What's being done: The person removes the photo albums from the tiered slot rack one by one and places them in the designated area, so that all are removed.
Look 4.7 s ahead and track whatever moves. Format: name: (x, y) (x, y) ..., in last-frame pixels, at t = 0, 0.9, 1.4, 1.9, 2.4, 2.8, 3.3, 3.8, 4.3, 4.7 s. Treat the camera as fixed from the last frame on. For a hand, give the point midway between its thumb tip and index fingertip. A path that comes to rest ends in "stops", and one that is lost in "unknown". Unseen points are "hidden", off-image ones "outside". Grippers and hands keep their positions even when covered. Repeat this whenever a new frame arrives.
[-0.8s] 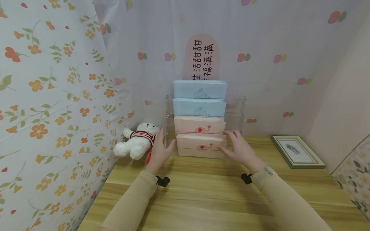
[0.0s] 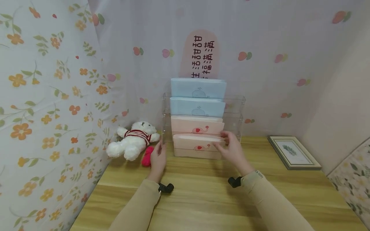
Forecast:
pink elephant photo album: (198, 147) (197, 147) (198, 139) (195, 150) (196, 163) (196, 162) (195, 162) (193, 167) (192, 174) (192, 174)
right hand: (219, 139) (212, 140) (216, 133) (214, 140) (211, 150) (211, 150) (210, 149) (206, 152) (206, 154) (214, 134)

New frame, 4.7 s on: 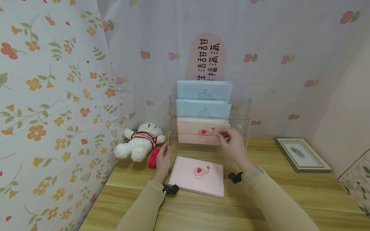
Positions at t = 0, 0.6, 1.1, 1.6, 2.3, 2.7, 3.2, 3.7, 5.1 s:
pink elephant photo album: (203, 132) (203, 132) (201, 131) (201, 132) (201, 132) (204, 127) (230, 136) (272, 148) (266, 156)
right hand: (220, 135) (225, 123) (215, 125) (215, 128) (215, 128) (222, 124) (253, 135) (302, 153) (281, 153)

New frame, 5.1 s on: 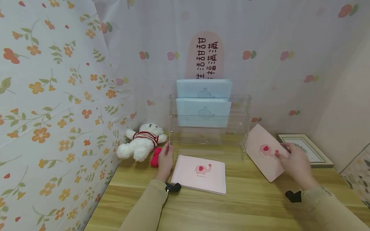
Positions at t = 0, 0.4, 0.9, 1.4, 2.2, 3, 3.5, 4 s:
pink elephant photo album: (267, 153) (264, 153) (260, 156) (259, 156) (252, 163) stops
right hand: (282, 150) (280, 152) (276, 162) (271, 161) (238, 114) (225, 101) (218, 103) (216, 104)

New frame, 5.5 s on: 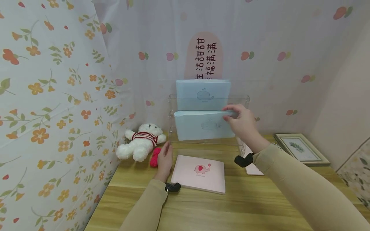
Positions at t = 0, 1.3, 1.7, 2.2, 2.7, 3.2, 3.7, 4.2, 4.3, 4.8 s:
blue whale photo album: (205, 125) (209, 184) (210, 189) (210, 201) (209, 212) (210, 214) stops
right hand: (224, 114) (226, 172) (226, 179) (226, 186) (224, 195) (224, 199) (217, 172) (215, 126) (216, 118) (225, 89)

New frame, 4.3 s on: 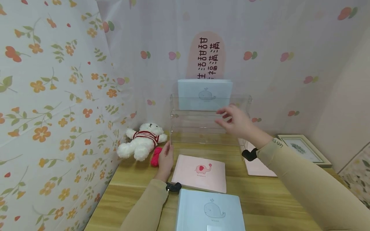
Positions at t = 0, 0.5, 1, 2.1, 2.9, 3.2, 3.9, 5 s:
blue whale photo album: (205, 95) (205, 95) (205, 95) (204, 96) (213, 91) (221, 115) (236, 158) (267, 192)
right hand: (219, 118) (227, 89) (228, 84) (221, 84) (239, 80) (244, 102) (255, 143) (280, 172)

